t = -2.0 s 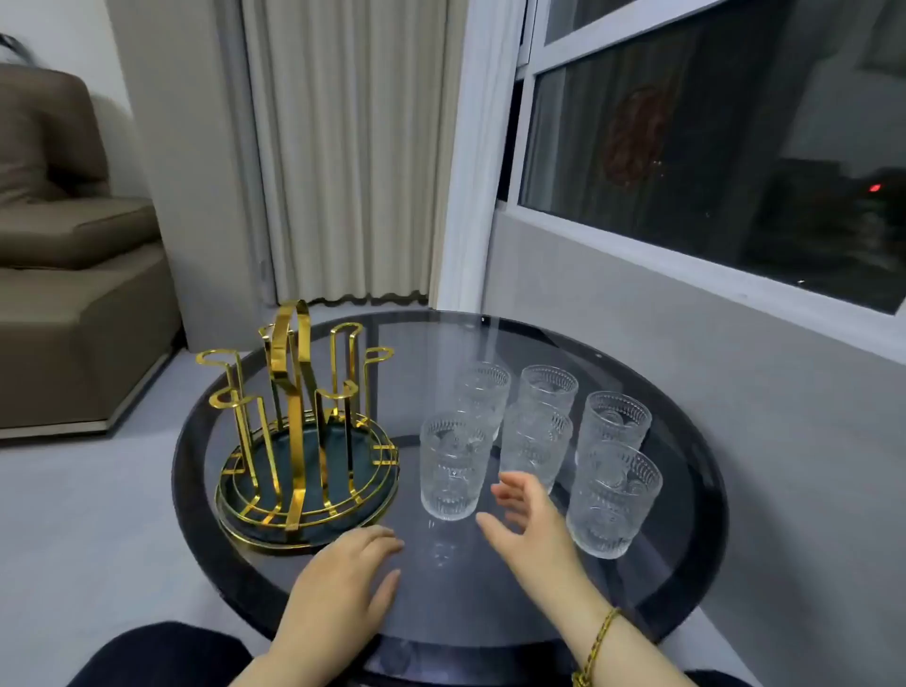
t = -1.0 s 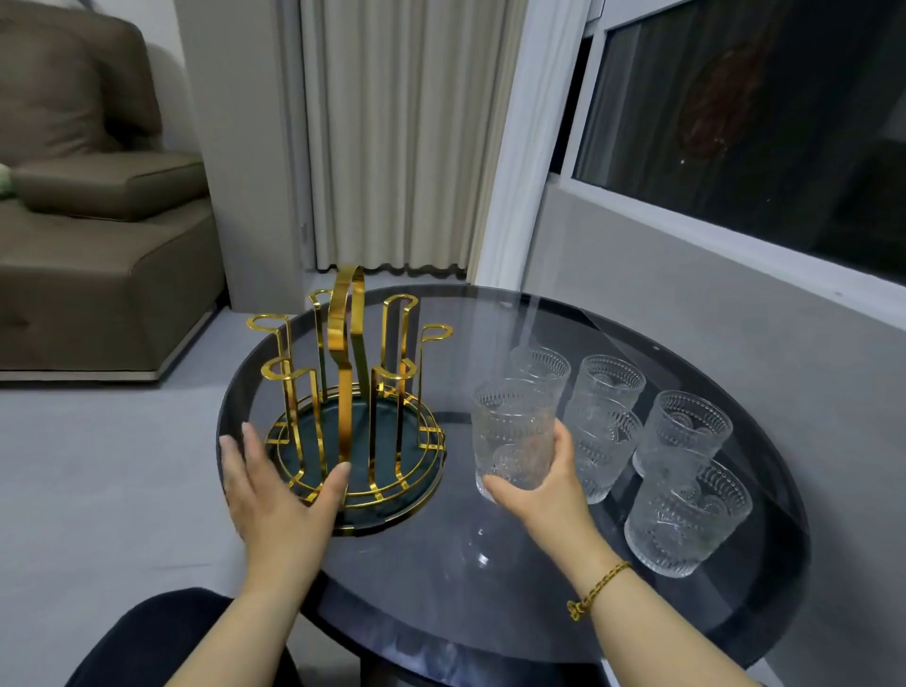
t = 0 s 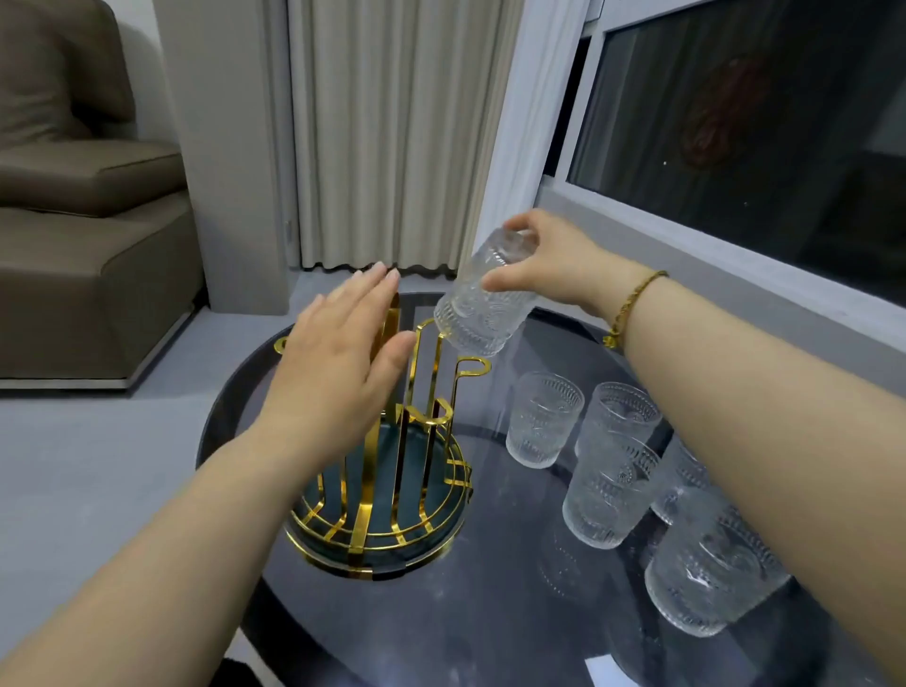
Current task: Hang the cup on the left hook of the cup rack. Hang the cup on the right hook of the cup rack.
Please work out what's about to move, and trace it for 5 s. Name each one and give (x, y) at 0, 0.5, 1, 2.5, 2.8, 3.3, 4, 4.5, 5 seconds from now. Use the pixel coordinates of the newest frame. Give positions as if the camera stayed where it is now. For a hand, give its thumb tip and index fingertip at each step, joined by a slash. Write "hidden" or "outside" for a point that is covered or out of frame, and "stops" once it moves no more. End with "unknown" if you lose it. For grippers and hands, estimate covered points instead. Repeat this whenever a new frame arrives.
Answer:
clear ribbed glass cup: (487, 295) (427, 348) (442, 350) stops
clear ribbed glass cup: (612, 492) (612, 492) (612, 492) (581, 427) (579, 385) (500, 365) (482, 410) (492, 398) (492, 398)
left hand: (410, 319)/(394, 254) (418, 357)/(402, 272) (410, 357)/(400, 277) (421, 370)/(407, 284) (425, 380)/(404, 282) (426, 379)/(405, 282) (425, 381)/(404, 287) (473, 470)/(469, 411) (532, 606)/(526, 542)
right hand: (476, 277)/(500, 220) (409, 353)/(416, 295) (415, 337)/(433, 278) (544, 469)/(609, 418) (581, 390)/(608, 320) (482, 356)/(475, 286) (456, 400)/(452, 341) (569, 450)/(569, 392) (659, 619)/(764, 566)

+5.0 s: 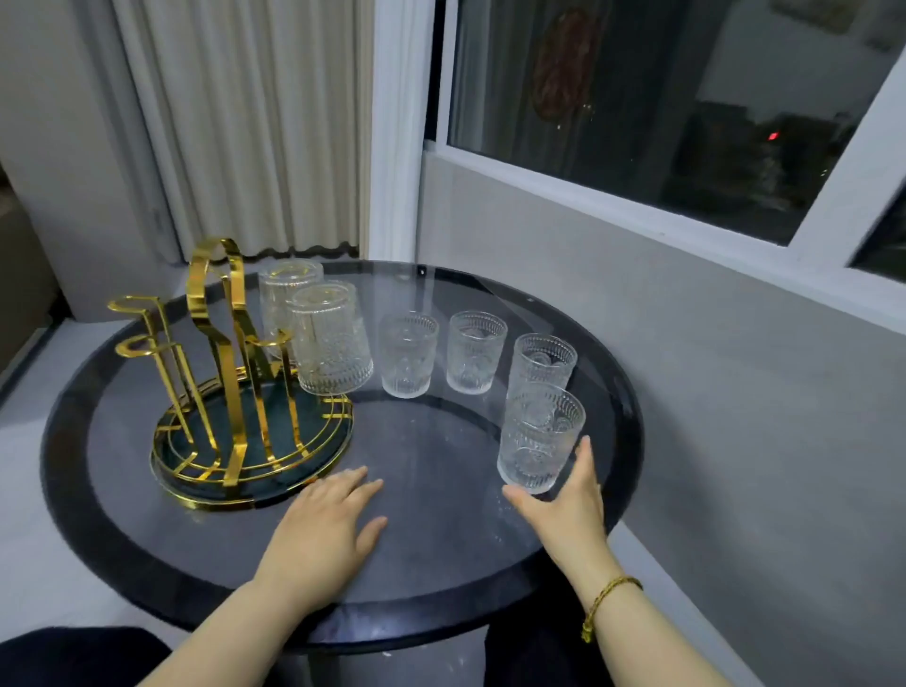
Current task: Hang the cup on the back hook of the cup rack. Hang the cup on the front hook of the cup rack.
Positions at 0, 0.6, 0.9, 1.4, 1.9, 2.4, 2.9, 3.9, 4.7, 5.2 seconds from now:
clear ribbed glass cup: (539, 438) (527, 425) (464, 384) (301, 317) (269, 385) stops
clear ribbed glass cup: (539, 370) (539, 370) (539, 370) (539, 370) (539, 370) (539, 370) (539, 370) (538, 374) (366, 263) (95, 316)
left hand: (392, 500)/(386, 453) (373, 496)/(377, 458) (250, 363)/(273, 337) (180, 260)/(214, 234) (185, 273)/(212, 235) (197, 283)/(209, 232) (384, 478)/(402, 450) (387, 479)/(399, 443) (137, 370)/(121, 302) (144, 480)/(148, 430)
right hand: (497, 486)/(577, 429) (492, 466)/(542, 411) (465, 422)/(496, 351) (300, 317)/(297, 222) (237, 384)/(236, 301) (240, 372)/(235, 305) (478, 399)/(490, 368) (504, 399)/(555, 383) (380, 296)/(396, 223) (93, 321)/(71, 205)

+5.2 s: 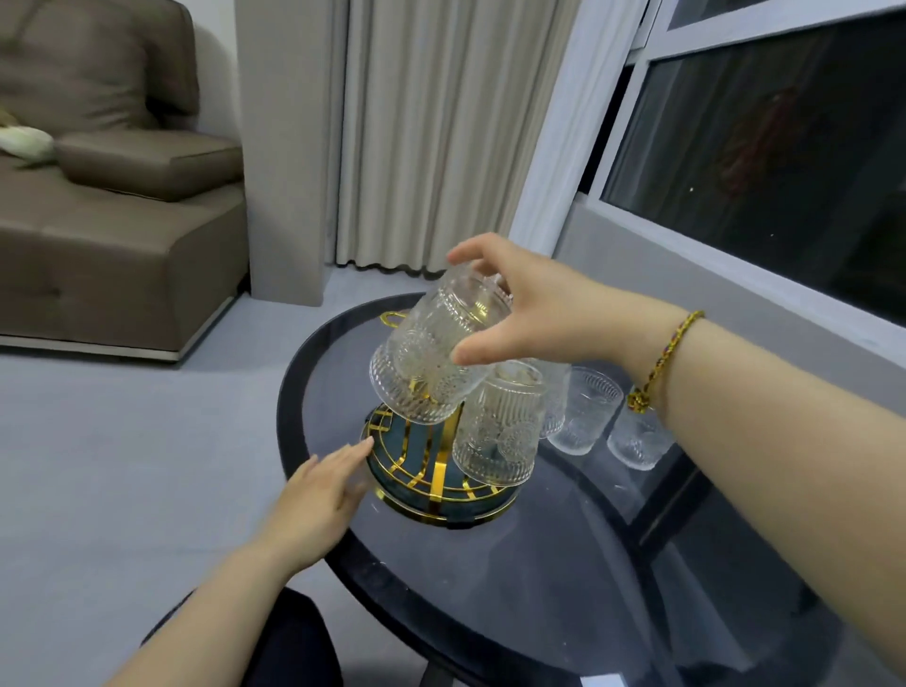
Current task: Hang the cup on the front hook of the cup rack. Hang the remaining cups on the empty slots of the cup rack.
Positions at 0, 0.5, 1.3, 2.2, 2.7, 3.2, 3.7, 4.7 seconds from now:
clear ribbed glass cup: (440, 344) (405, 390) (414, 400) stops
clear ribbed glass cup: (641, 436) (641, 436) (641, 436) (641, 436) (652, 426) (657, 283) (429, 256) (375, 351)
left hand: (361, 471)/(369, 426) (356, 471)/(371, 435) (362, 487)/(377, 453) (580, 538)/(579, 500) (581, 537)/(581, 498) (430, 475)/(445, 496) (360, 445)/(367, 410) (364, 445)/(367, 413)
right hand: (446, 350)/(437, 250) (403, 399)/(381, 309) (411, 377)/(392, 314) (633, 454)/(701, 437) (619, 444)/(660, 430) (636, 331)/(682, 264) (442, 271)/(444, 201) (368, 350)/(369, 298)

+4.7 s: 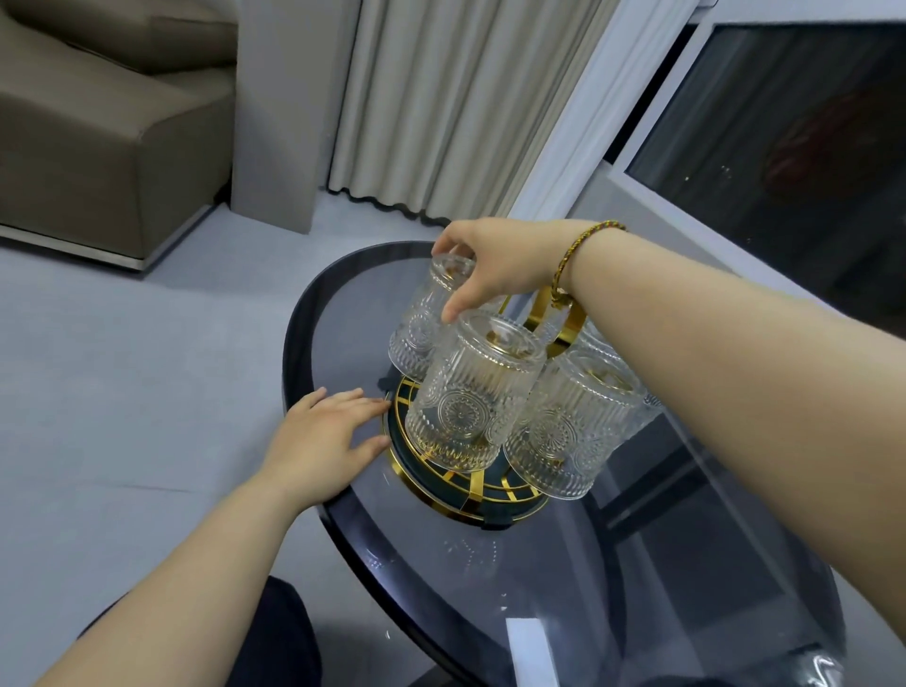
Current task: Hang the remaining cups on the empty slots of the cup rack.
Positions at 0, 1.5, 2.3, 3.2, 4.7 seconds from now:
clear ribbed glass cup: (432, 319) (460, 296) stops
clear ribbed glass cup: (640, 412) (619, 407) (754, 305) (546, 199) (546, 292)
left hand: (392, 422)/(396, 384) (569, 613)/(563, 574) (584, 472)/(587, 417) (511, 399)/(499, 342) (534, 399)/(515, 361)
right hand: (429, 318)/(427, 250) (586, 430)/(651, 411) (713, 341)/(758, 292) (536, 214)/(519, 148) (585, 228)/(583, 210)

